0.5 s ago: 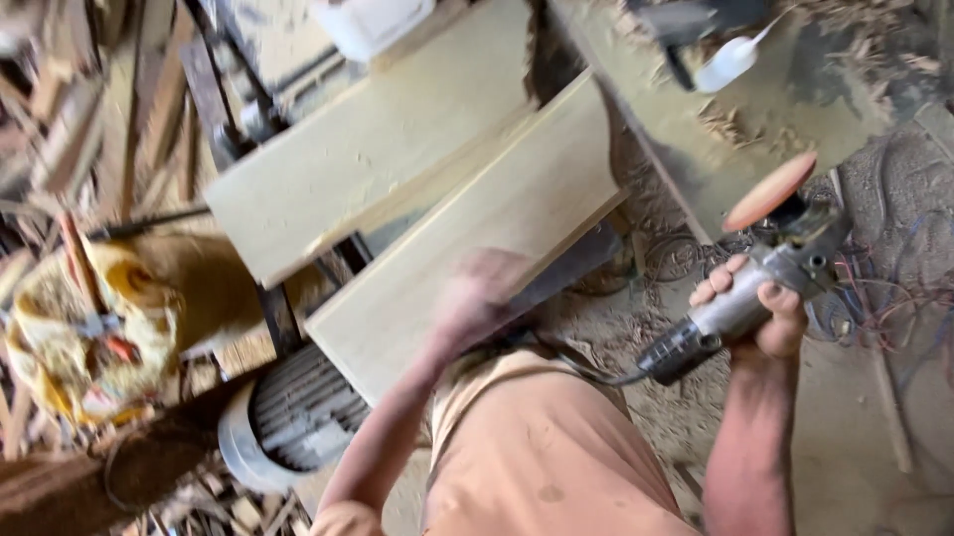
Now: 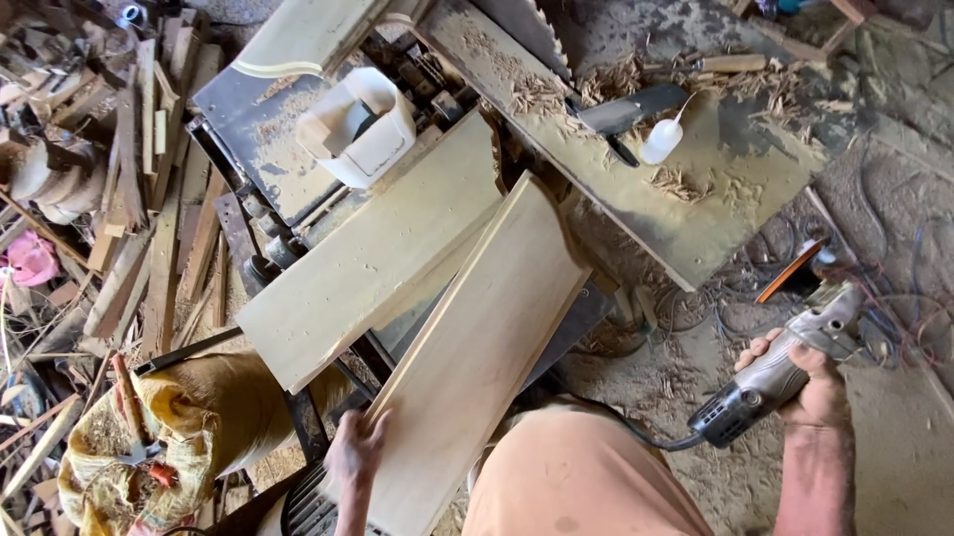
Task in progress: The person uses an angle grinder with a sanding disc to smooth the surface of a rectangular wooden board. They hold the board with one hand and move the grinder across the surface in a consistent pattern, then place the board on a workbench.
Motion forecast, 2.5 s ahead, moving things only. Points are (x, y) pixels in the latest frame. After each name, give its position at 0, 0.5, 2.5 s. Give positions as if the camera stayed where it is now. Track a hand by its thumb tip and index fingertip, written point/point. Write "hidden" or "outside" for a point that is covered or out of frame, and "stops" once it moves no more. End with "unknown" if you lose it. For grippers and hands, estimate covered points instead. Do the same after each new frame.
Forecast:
angle grinder with sanding disc: (781, 366) (745, 337) hidden
wooden board with curved end: (465, 354) (476, 376) outside
left hand: (390, 415)/(369, 429) (377, 513)/(327, 535) outside
right hand: (793, 351)/(774, 337) (756, 323)/(740, 310) unknown

